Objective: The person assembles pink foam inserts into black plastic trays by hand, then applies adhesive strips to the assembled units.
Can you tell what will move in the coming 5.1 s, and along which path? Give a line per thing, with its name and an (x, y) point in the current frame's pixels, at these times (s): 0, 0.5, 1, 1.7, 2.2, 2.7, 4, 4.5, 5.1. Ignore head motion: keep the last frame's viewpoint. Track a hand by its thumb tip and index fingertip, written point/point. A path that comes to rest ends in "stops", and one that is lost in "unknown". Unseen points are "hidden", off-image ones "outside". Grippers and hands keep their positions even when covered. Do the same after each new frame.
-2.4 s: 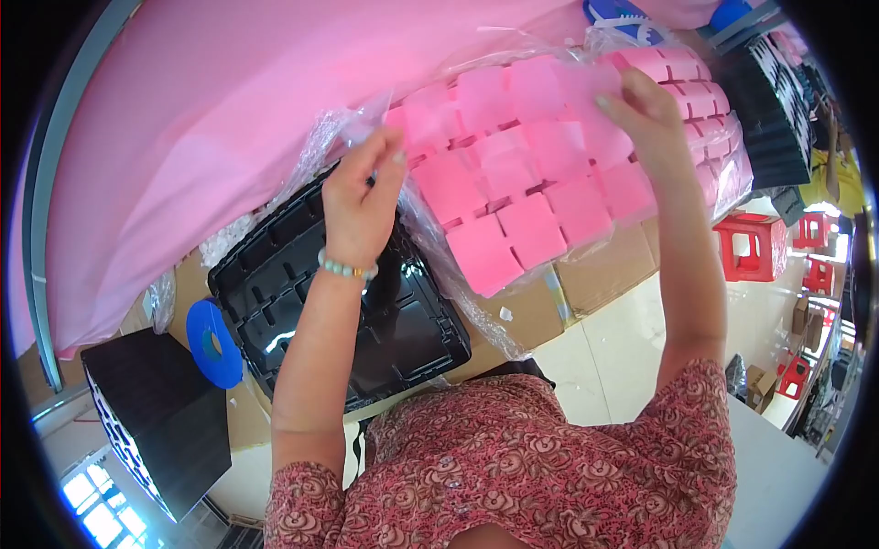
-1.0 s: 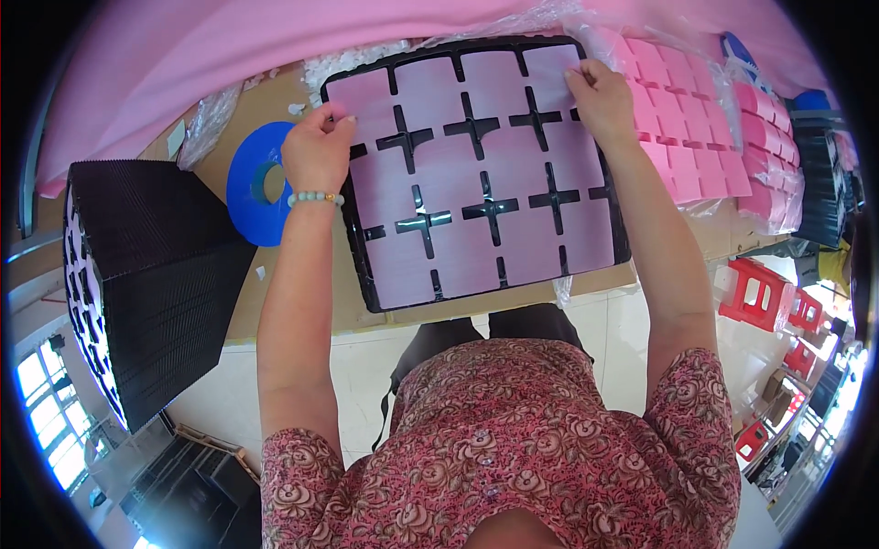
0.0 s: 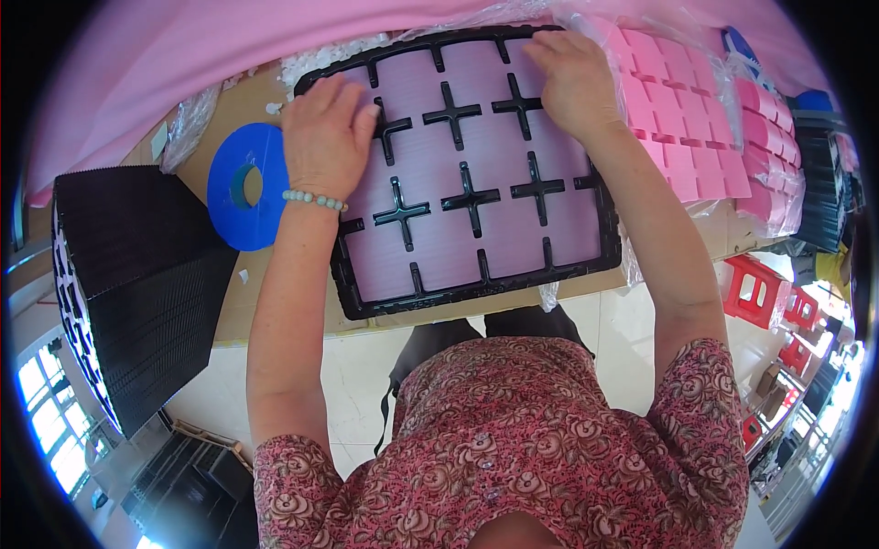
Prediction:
pink slotted foam sheet: (461, 158) (458, 156) (463, 162) (341, 164) (75, 348) (77, 329) (82, 316) stops
black plastic tray: (463, 167) (463, 167) (462, 168) (353, 168) (88, 337) (88, 324) stops
blue tape reel: (250, 185) (250, 185) (250, 185) (250, 185) (250, 185) (250, 185) (250, 185) (279, 216) (229, 158)
white adhesive tab strip: hidden hidden hidden hidden (302, 295) (302, 295) (310, 256) (352, 281) (335, 258)
left hand: (360, 108)/(343, 83) (379, 146)/(355, 109) (300, 217)/(304, 218) (150, 328)/(195, 284) (83, 434)/(106, 400) (80, 399)/(102, 381) (308, 263)/(314, 259) (305, 263)/(339, 280) (332, 272)/(353, 270)
right hand: (556, 65)/(536, 40) (581, 101)/(547, 71) (624, 192)/(606, 165) (618, 173)/(581, 120) (107, 198)/(83, 201) (95, 214)/(81, 207) (384, 251)/(381, 244) (336, 278)/(340, 238) (345, 306)/(338, 250)

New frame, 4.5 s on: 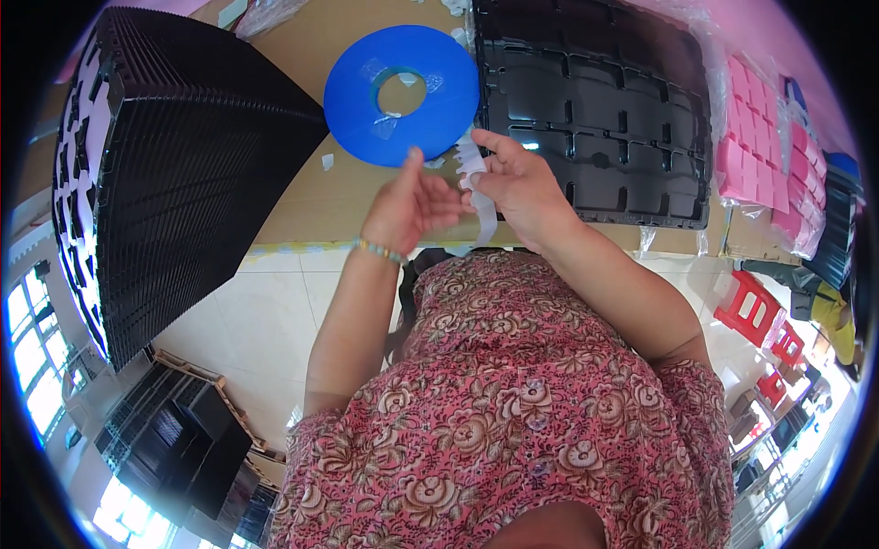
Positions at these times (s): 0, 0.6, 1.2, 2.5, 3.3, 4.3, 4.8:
blue tape reel: (401, 93) (366, 13) stops
white adhesive tab strip: (477, 185) (477, 152) (546, 148) (452, 146) (465, 144) (461, 163) (487, 152)
small white adhesive tab: hidden hidden hidden (520, 33) (516, 14) stops
left hand: (421, 154)/(455, 184) (470, 165)/(497, 169) (547, 155)/(570, 152) (433, 134)/(447, 128) (457, 131)/(468, 130) (467, 163)/(478, 166) (491, 161)/(511, 166)
right hand: (473, 174)/(473, 136) (501, 202)/(487, 142) (573, 217)/(564, 141) (535, 25)/(535, 26) (503, 136)/(509, 147) (544, 159)/(544, 153) (527, 188)/(528, 179)

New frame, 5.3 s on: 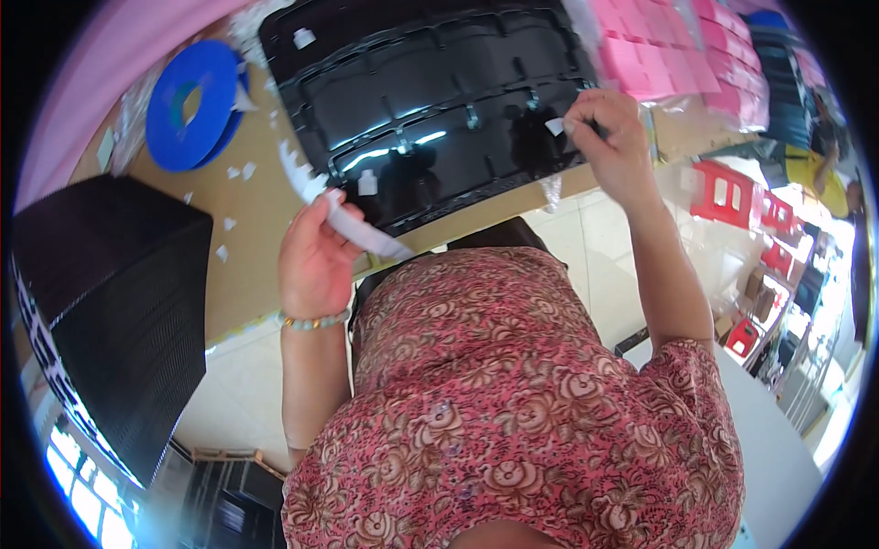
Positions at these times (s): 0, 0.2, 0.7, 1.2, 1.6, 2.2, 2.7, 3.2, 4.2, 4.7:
white adhesive tab strip: (323, 199) (324, 200) (329, 179) (329, 160) (339, 126) (352, 96) (457, 118) (539, 132) (394, 84) (442, 87)
small white adhesive tab: (556, 126) (574, 124) (578, 54) hidden hidden hidden hidden hidden hidden hidden
left hand: (320, 199)/(341, 195) (317, 205)/(336, 200) (321, 190)/(343, 182) (321, 179)/(345, 156) (324, 142)/(354, 115) (338, 104)/(369, 83) (467, 151)/(478, 130) (535, 130)/(541, 121) (522, 125)/(497, 116) (534, 135)/(534, 130)
right hand: (571, 127)/(571, 122) (590, 121)/(589, 116) (586, 49)/(585, 48) outside outside (415, 117)/(434, 75) (543, 170)/(566, 134) (583, 184)/(585, 176) (551, 185)/(546, 147) (563, 204)/(576, 158)

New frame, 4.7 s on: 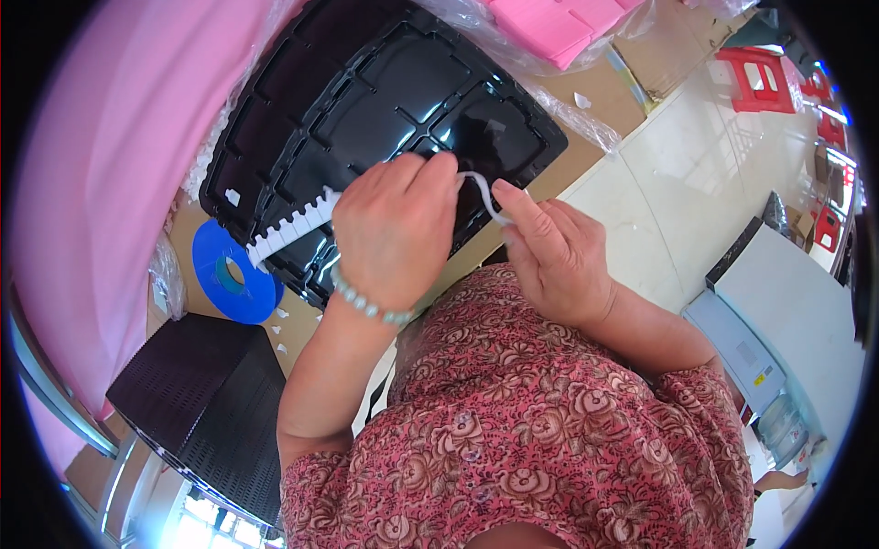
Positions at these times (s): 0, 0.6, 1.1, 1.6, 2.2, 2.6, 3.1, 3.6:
white adhesive tab strip: (324, 210) (366, 232) (353, 248) (304, 236) (297, 309) (291, 326) (237, 398) (336, 350)
small white adhesive tab: hidden hidden (391, 294) (365, 285) (391, 28) (382, 30) (370, 16) (391, 10)
left hand: (444, 184)/(439, 182) (368, 318)/(371, 302) (356, 261)/(378, 246) (298, 260)/(312, 237) (301, 317)/(305, 294) (296, 334)/(297, 314) (254, 404)/(248, 397) (356, 379)/(350, 378)
right hand: (511, 236)/(499, 186) (429, 268)/(425, 255) (426, 274)/(416, 283) (402, 247)/(397, 246) (405, 11)/(399, 14) (411, 16)/(395, 20) (397, 19)/(375, 18) (269, 152)/(257, 159)

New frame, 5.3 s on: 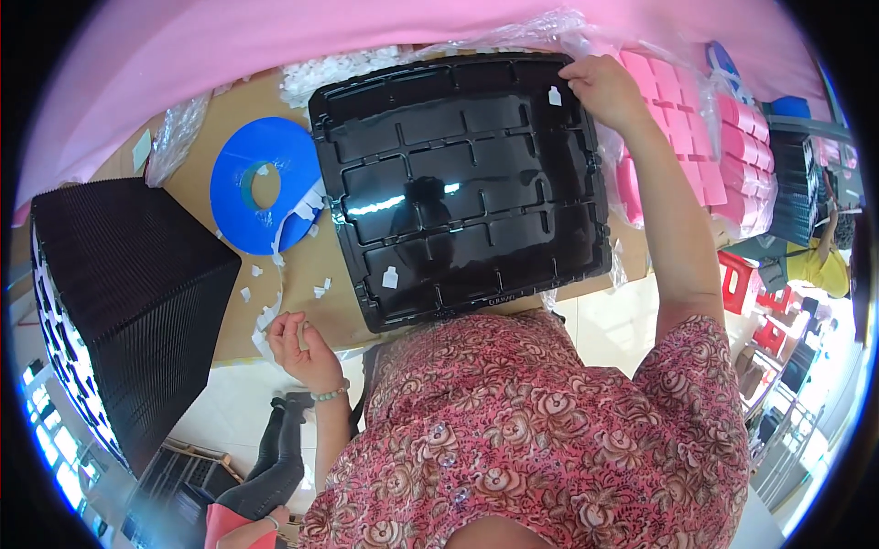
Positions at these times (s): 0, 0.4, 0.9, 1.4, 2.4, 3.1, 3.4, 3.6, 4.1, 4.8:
pink slotted foam sheet: hidden hidden hidden hidden (651, 131) (620, 127) (635, 126) (677, 130) (684, 371) (468, 246)
small white adhesive tab: (390, 279) (390, 279) (378, 282) (374, 291) hidden hidden hidden hidden hidden hidden
small white adhesive tab: (555, 96) (543, 97) (525, 123) (437, 185) hidden hidden hidden hidden hidden hidden
left hand: (305, 327)/(301, 314) (317, 316)/(310, 305) (375, 275)/(381, 256) (373, 293)/(376, 284) (279, 99)/(276, 93) (389, 134)/(398, 123) (436, 132)/(446, 120) (526, 140)/(535, 128) (648, 251)/(656, 212) (309, 193)/(311, 179)
right hand: (573, 75)/(564, 67) (555, 87)/(549, 75) (549, 105)/(547, 101) (481, 164)/(478, 161) (668, 59)/(667, 58) (688, 86)/(690, 86) (711, 98)/(715, 96) (745, 152)/(752, 150) (727, 486)/(734, 470) (578, 153)/(578, 149)

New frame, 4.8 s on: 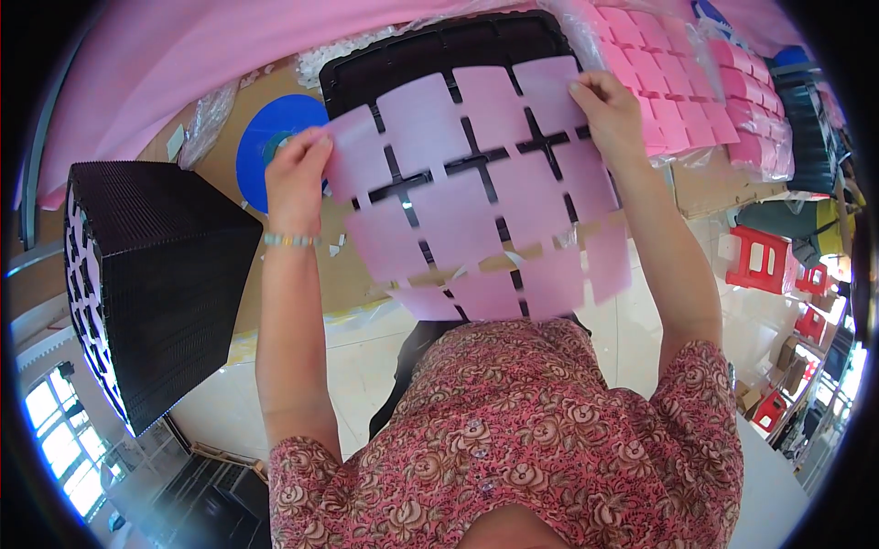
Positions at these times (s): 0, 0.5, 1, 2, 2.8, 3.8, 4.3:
black plastic tray: (453, 117) (453, 117) (453, 117) (453, 117) (453, 117) (434, 120) (91, 327)
pink slotted foam sheet: (481, 189) (468, 137) (466, 130) (468, 125) (470, 127) (422, 115) (79, 332)
left hand: (323, 142)/(326, 133) (331, 78)/(327, 78) (335, 73)/(330, 72) (413, 88)/(380, 71) (411, 107)/(391, 87) (263, 203)/(287, 180) (81, 447)/(99, 400)
right hand: (573, 87)/(573, 85) (543, 38)/(546, 35) (543, 41)/(548, 40) (539, 51)/(510, 35) (546, 79)/(527, 64) (658, 152)/(626, 104) (151, 185)/(106, 185)

